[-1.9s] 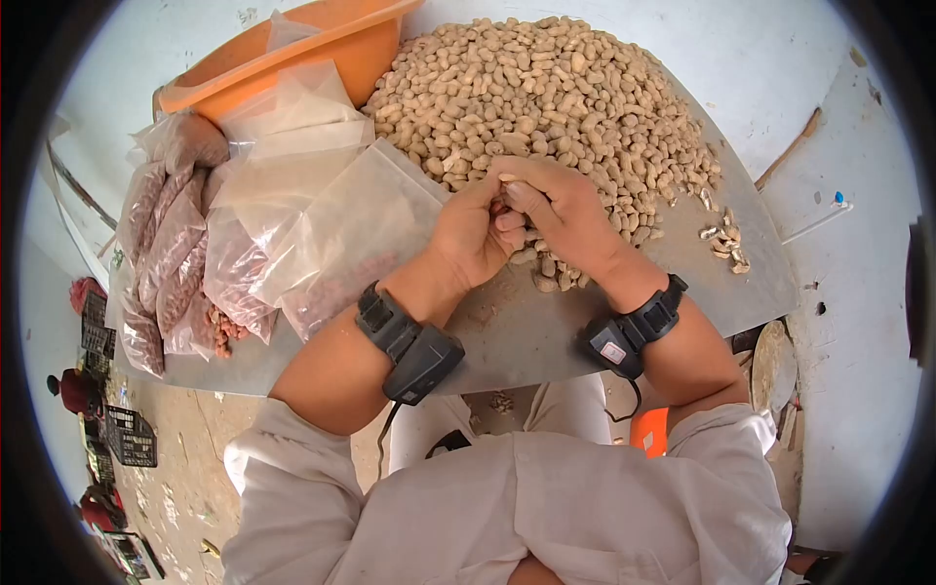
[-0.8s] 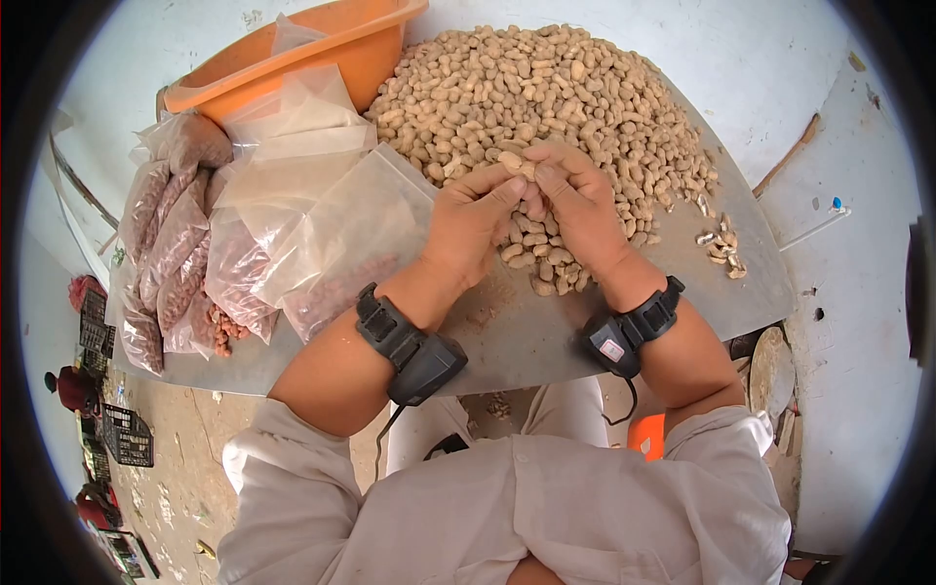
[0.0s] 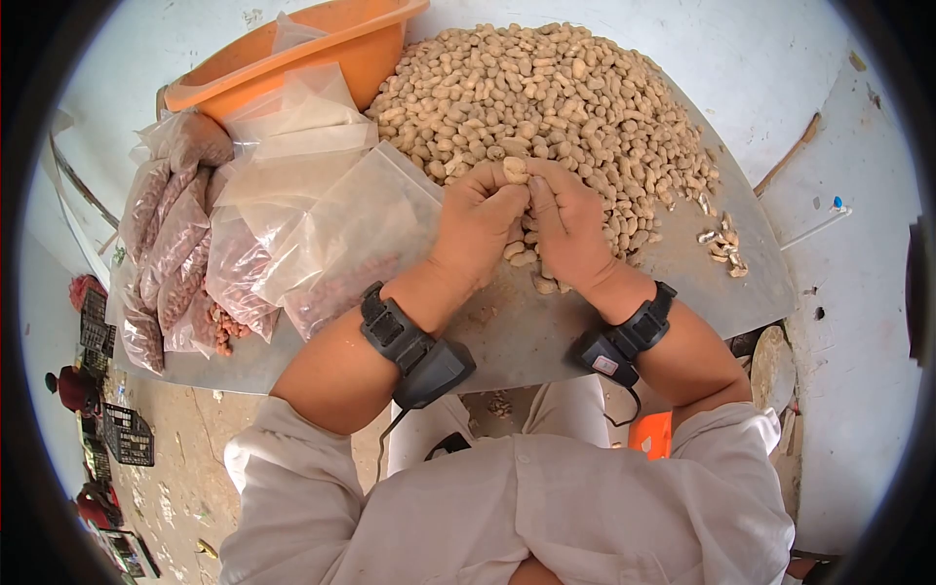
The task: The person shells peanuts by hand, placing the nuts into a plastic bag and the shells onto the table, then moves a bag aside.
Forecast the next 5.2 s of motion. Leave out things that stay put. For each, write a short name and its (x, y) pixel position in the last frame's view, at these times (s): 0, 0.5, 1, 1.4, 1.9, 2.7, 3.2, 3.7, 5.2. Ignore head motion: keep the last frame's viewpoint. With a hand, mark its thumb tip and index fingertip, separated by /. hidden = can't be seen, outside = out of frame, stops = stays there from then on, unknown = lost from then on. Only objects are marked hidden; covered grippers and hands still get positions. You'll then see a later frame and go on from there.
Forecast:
peanut pod: (515, 170) (525, 170) (508, 170) (513, 176) (720, 126) hidden hidden hidden hidden
peanut pod: hidden hidden hidden hidden hidden (552, 148) (520, 171) (526, 173) hidden
handful of red peanut kernels: hidden hidden (494, 210) (494, 209) (488, 207) (485, 197) (484, 190) (486, 189) (488, 205)
left hand: (524, 186)/(529, 190) (524, 183)/(528, 191) (496, 177)/(504, 187) (502, 177)/(513, 182) (497, 174)/(513, 177) (511, 173)/(520, 160) (519, 175)/(522, 164) (522, 178)/(522, 180) (491, 168)/(510, 172)
right hand: (534, 181)/(524, 167) (546, 168)/(528, 167) (524, 185)/(513, 171) (531, 183)/(514, 173) (702, 117)/(709, 119) (571, 153)/(568, 148) (530, 177)/(513, 173) (532, 182)/(523, 179) (711, 127)/(694, 115)

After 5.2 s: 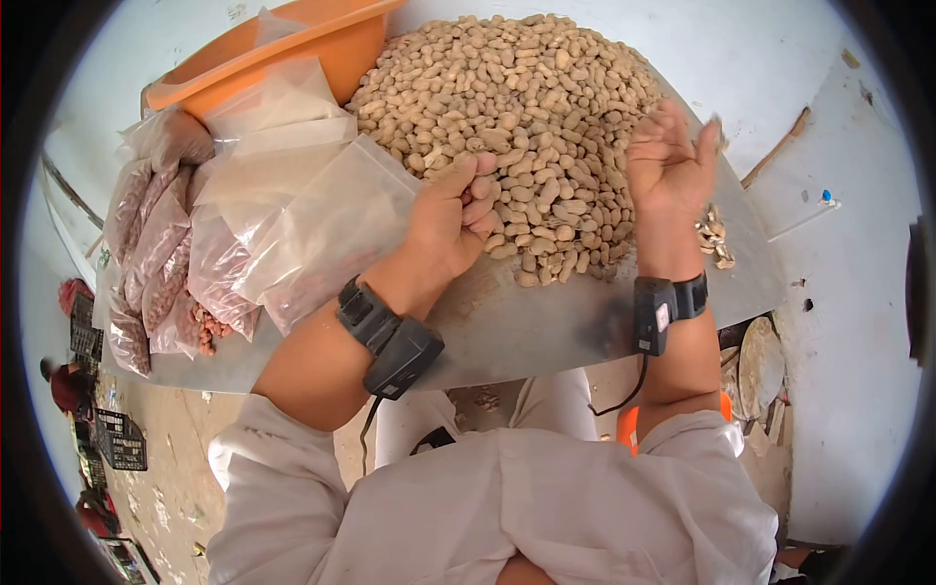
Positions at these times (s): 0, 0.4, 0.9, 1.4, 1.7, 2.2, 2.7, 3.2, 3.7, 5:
peanut pod: hidden (549, 187) (519, 155) (499, 165) (499, 169) (497, 158) (488, 157) (480, 175) hidden hidden
left hand: (470, 159)/(488, 163) (462, 152)/(482, 159) (492, 165)/(505, 157) (496, 166)/(502, 156) (498, 167)/(507, 166) (494, 163)/(509, 164) (479, 156)/(500, 161) (463, 164)/(465, 179) (474, 158)/(489, 161) (507, 176)/(511, 161)
right hand: (697, 117)/(679, 105) (553, 198)/(548, 185) (532, 157)/(521, 151) (515, 166)/(501, 172) (504, 180)/(505, 200) (507, 167)/(504, 196) (503, 167)/(490, 166) (494, 185)/(488, 156) (676, 109)/(659, 99) (523, 166)/(515, 155)

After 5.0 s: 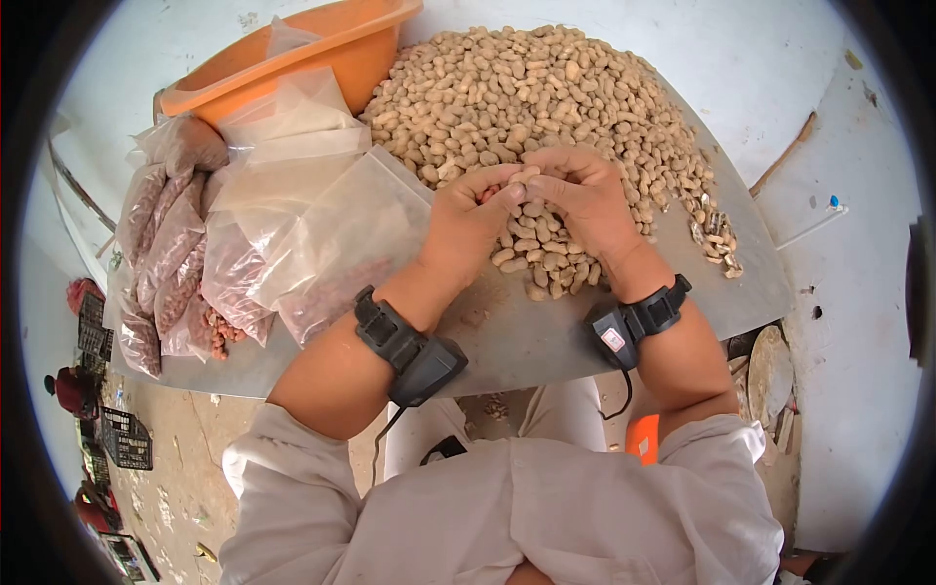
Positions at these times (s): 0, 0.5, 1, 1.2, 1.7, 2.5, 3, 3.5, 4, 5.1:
peanut pod: (524, 175) (515, 181) (509, 167) (509, 171) (508, 176) (489, 182) (608, 133) hidden hidden hidden
handful of red peanut kernels: (488, 193) (490, 197) (482, 192) (479, 190) (480, 199) (482, 212) (477, 210) (474, 200) (474, 206) (474, 193)
left hand: (519, 188)/(523, 174) (515, 189)/(518, 188) (505, 179)/(514, 178) (508, 179)/(516, 180) (502, 181)/(515, 186) (481, 177)/(489, 188) (483, 174)/(502, 176) (473, 168)/(494, 171) (481, 170)/(493, 171) (511, 177)/(520, 169)
right hand: (535, 178)/(527, 168) (522, 178)/(515, 183) (528, 167)/(513, 162) (522, 174)/(511, 175) (518, 178)/(510, 179) (511, 211)/(500, 189) (606, 137)/(610, 120) (536, 187)/(523, 174) (533, 191)/(524, 182) (533, 168)/(514, 152)

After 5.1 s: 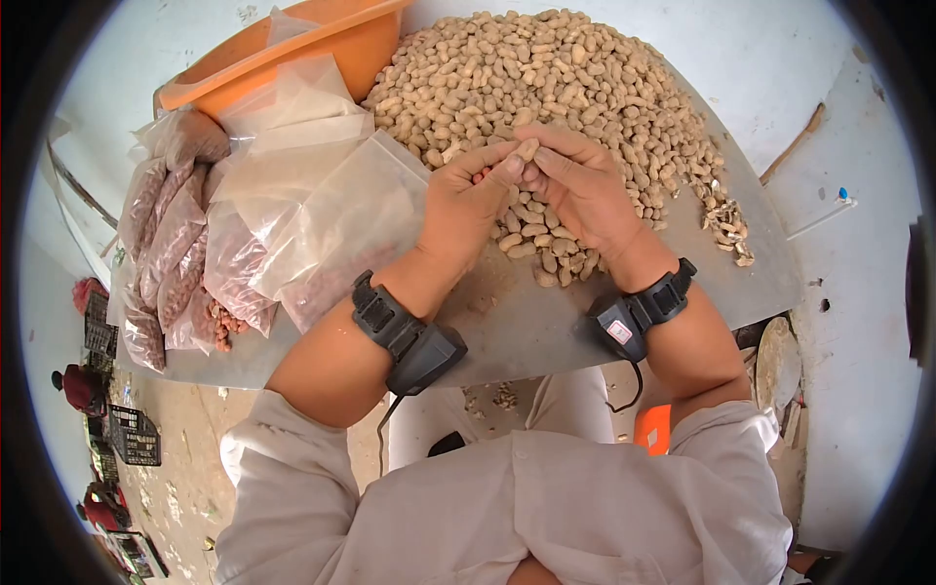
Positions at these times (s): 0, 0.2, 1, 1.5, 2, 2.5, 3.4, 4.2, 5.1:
peanut pod: (526, 151) (523, 156) (528, 162) (527, 151) (500, 145) (532, 156) hidden hidden hidden
handful of red peanut kernels: (481, 175) (487, 177) (500, 182) (492, 178) (496, 186) (511, 198) hidden (491, 173) (494, 176)
left hand: (519, 159)/(528, 150) (522, 167)/(524, 156) (530, 177)/(534, 179) (528, 165)/(538, 176) (490, 153)/(504, 166) (513, 159)/(530, 171) (503, 159)/(513, 154) (525, 167)/(529, 151) (532, 174)/(535, 170)
right hand: (542, 149)/(522, 133) (534, 155)/(519, 139) (535, 160)/(524, 156) (538, 154)/(522, 141) (524, 173)/(510, 149) (537, 160)/(527, 145) (548, 162)/(542, 150) (540, 159)/(529, 140) (542, 153)/(528, 154)

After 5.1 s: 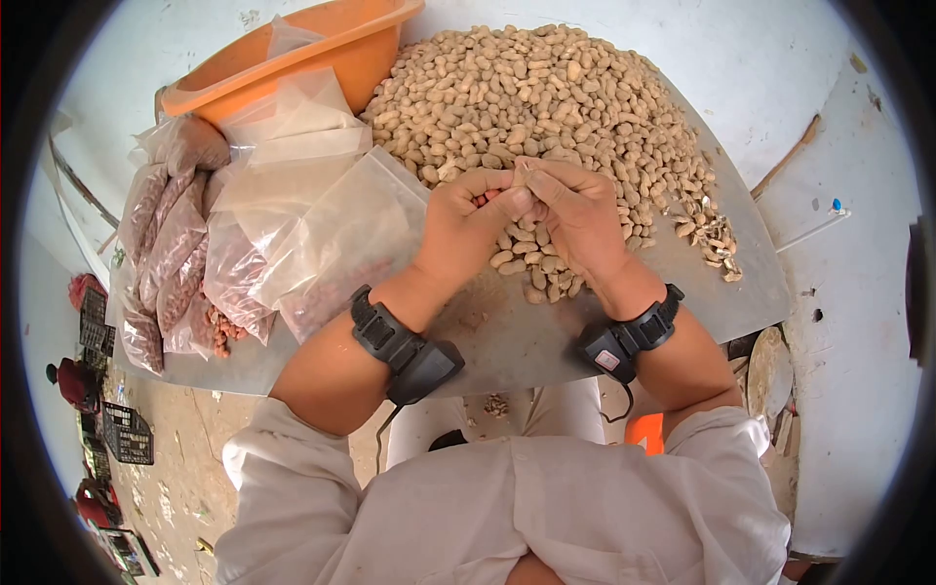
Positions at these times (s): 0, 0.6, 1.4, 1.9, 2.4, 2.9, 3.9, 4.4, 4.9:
handful of red peanut kernels: (486, 197) (485, 194) (489, 201) (479, 190) (483, 201) (486, 211) (472, 211) (465, 205) (471, 201)
left hand: (522, 196)/(525, 191) (518, 189)/(522, 182) (523, 189)/(526, 175) (511, 177)/(518, 182) (486, 167)/(504, 170) (480, 174)/(498, 182) (476, 166)/(490, 173) (454, 160)/(482, 165) (501, 177)/(506, 174)
right hand: (531, 177)/(518, 178) (529, 173)/(516, 163) (525, 185)/(514, 176) (518, 200)/(509, 168) (530, 178)/(523, 145) (515, 200)/(503, 165) (589, 146)/(586, 120) (555, 184)/(551, 171) (539, 186)/(542, 179)

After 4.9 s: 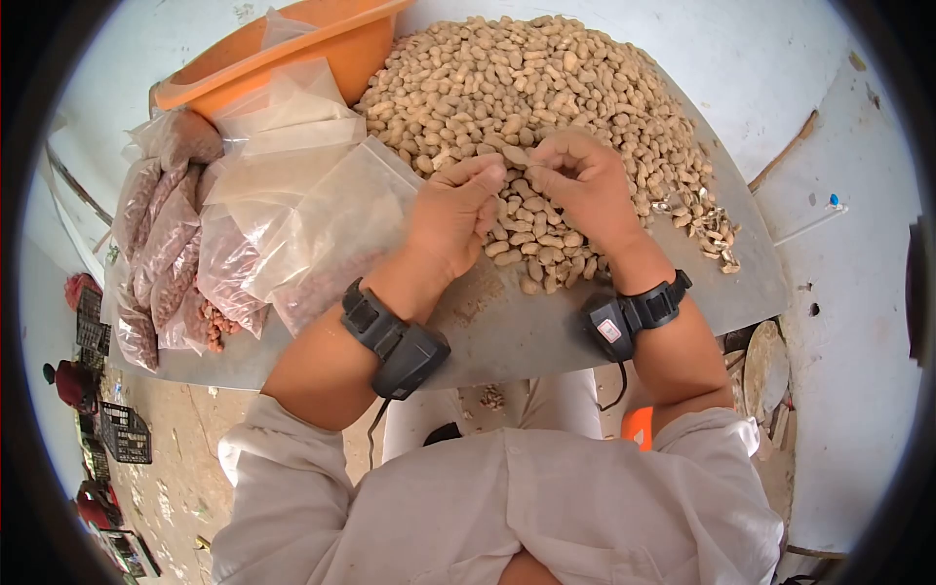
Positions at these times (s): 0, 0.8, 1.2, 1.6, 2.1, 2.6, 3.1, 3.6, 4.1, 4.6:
peanut pod: (516, 155) (508, 172) (508, 166) (512, 165) (498, 170) (502, 176) (740, 204) hidden hidden hidden
peanut pod: hidden hidden hidden hidden hidden hidden hidden (550, 189) (525, 173) (509, 171)
left hand: (496, 165)/(501, 162) (508, 174)/(506, 178) (504, 170)/(509, 180) (489, 161)/(505, 154) (470, 165)/(487, 175) (466, 161)/(485, 167) (480, 160)/(490, 159) (475, 156)/(486, 153) (515, 178)/(517, 160) (508, 173)/(506, 161)
right hand: (535, 174)/(538, 167) (516, 186)/(514, 191) (519, 176)/(514, 196) (530, 155)/(514, 163) (509, 187)/(501, 162) (514, 183)/(504, 158) (670, 117)/(649, 104) (560, 192)/(552, 182) (534, 161)/(525, 173) (514, 183)/(505, 175)

